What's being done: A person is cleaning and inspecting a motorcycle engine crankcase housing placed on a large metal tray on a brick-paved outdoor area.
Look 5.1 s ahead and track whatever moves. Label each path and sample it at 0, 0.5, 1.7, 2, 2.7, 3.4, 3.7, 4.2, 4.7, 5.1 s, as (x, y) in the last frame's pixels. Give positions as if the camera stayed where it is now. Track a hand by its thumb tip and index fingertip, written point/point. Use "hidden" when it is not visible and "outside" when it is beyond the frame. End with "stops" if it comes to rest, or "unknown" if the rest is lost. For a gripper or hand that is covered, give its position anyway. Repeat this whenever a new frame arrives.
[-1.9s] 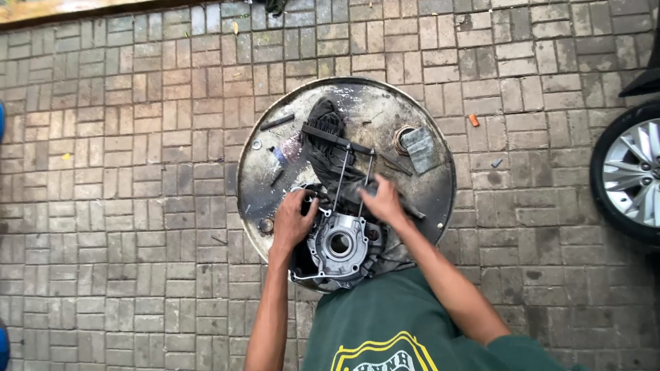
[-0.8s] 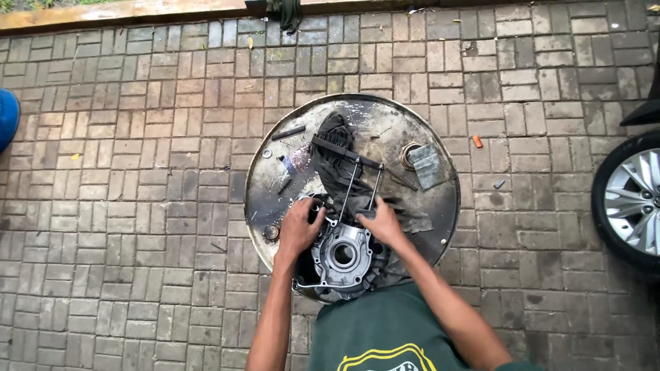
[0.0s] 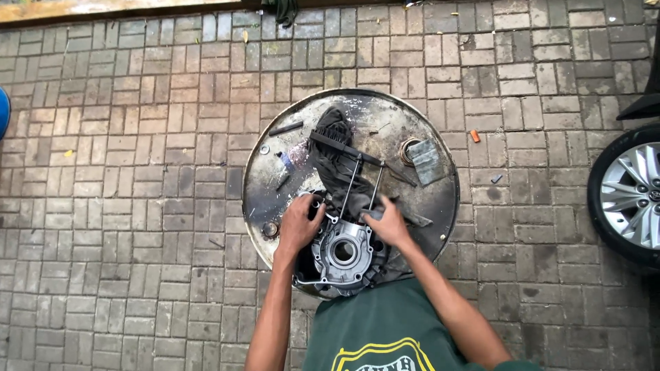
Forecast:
small dark gray piece of sandpaper: (372, 214) (393, 200) (379, 212) (376, 198) (377, 216) (374, 213) (385, 180) (384, 181) (373, 212) (385, 169)
right hand: (355, 221)/(372, 201) (376, 201)/(389, 193) (367, 220)/(366, 209) (365, 204)/(368, 193) (369, 219)/(371, 210) (360, 216)/(366, 205) (377, 179)/(388, 170) (372, 184)/(381, 183) (363, 212)/(368, 207) (377, 169)/(385, 167)

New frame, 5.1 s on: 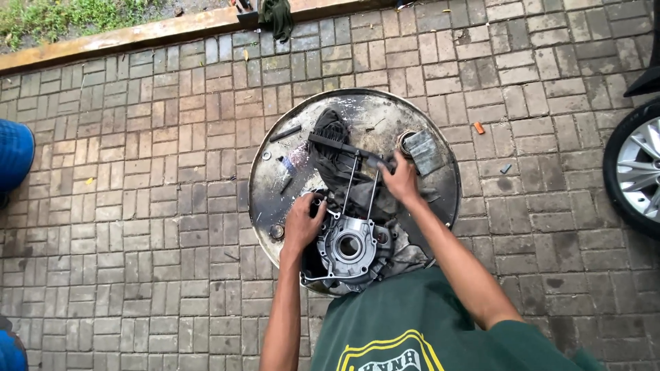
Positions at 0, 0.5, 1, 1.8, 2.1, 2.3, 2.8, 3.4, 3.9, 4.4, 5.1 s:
small dark gray piece of sandpaper: (384, 164) (383, 172) (377, 213) (377, 210) (380, 161) (383, 164) (387, 167) (380, 188) (375, 197) (386, 161) (385, 160)
right hand: (375, 164)/(384, 162) (371, 173)/(382, 172) (368, 214)/(374, 209) (368, 211)/(375, 208) (373, 160)/(385, 162) (372, 165)/(387, 157) (372, 169)/(387, 164) (372, 190)/(381, 184) (357, 206)/(375, 189) (373, 165)/(385, 160) (375, 160)/(385, 156)

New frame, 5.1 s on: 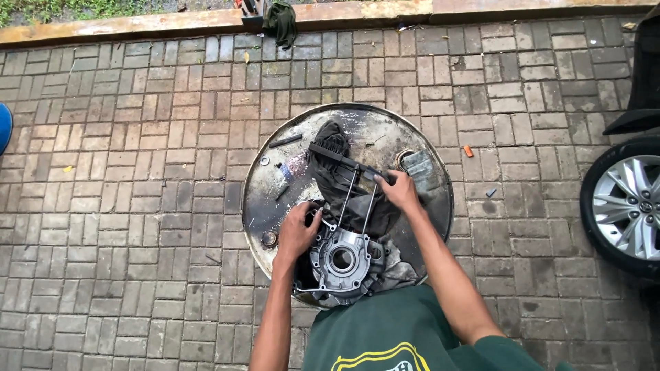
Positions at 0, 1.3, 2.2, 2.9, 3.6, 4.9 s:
small dark gray piece of sandpaper: (383, 177) (383, 189) (383, 179) (385, 190) (382, 199) (370, 225)
right hand: (373, 176)/(383, 173) (378, 190)/(386, 184) (376, 178)/(383, 176) (376, 193)/(381, 197) (369, 201)/(375, 204) (363, 229)/(371, 219)

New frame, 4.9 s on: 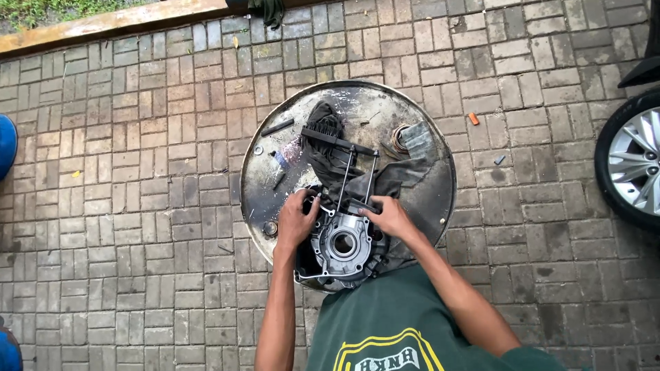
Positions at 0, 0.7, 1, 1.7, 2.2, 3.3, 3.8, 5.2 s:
small dark gray piece of sandpaper: (369, 207) (368, 205) (380, 170) (379, 188) (378, 210) (373, 204) (379, 189) (379, 210)
right hand: (362, 211)/(370, 200) (360, 211)/(365, 208) (374, 170)/(379, 166) (369, 196)/(377, 182) (367, 211)/(369, 200) (364, 204)/(369, 196) (367, 186)/(373, 183) (370, 215)/(367, 207)

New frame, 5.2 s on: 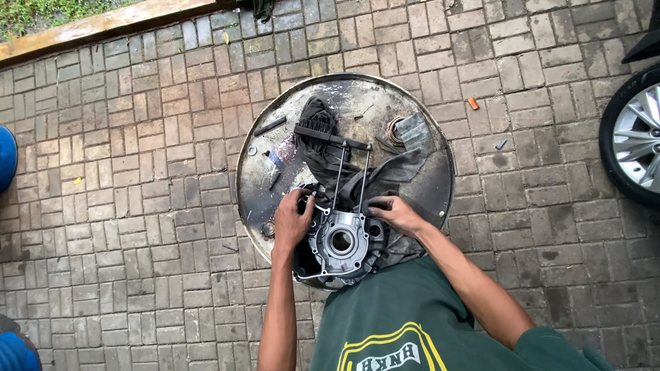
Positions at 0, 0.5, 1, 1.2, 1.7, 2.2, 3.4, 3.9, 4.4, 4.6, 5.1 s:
small dark gray piece of sandpaper: (375, 206) (368, 203) (369, 194) (375, 159) (367, 201) (372, 161) (365, 204) (372, 169) (373, 175) (374, 152) (364, 202)
left hand: (311, 199)/(310, 196) (310, 199)/(309, 196) (309, 198)/(308, 196) (311, 200)/(309, 197) (313, 199)/(310, 198) (314, 200)/(311, 199) (327, 207)/(317, 208) stops
right hand: (367, 211)/(363, 203) (360, 205)/(363, 199) (360, 198)/(367, 188) (364, 160)/(370, 155) (360, 202)/(364, 198) (359, 160)/(367, 159) (358, 206)/(364, 202) (362, 167)/(370, 166) (362, 174)/(369, 172) (365, 152)/(369, 153) (356, 205)/(364, 203)

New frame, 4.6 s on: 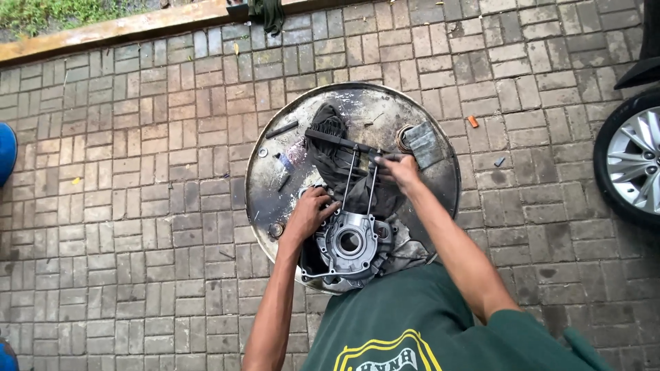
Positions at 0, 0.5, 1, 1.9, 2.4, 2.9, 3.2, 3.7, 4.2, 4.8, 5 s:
small dark gray piece of sandpaper: (385, 158) (374, 205) (384, 160) (371, 202) (381, 158) (374, 203) (374, 206) (379, 173) (378, 185) (382, 211) (381, 211)
right hand: (376, 157)/(380, 158) (366, 207)/(374, 207) (374, 158)/(381, 159) (365, 204)/(363, 207) (371, 156)/(379, 150) (365, 200)/(365, 202) (365, 210)/(362, 199) (365, 173)/(377, 164) (369, 185)/(372, 187) (380, 210)/(380, 213) (372, 211)/(376, 210)

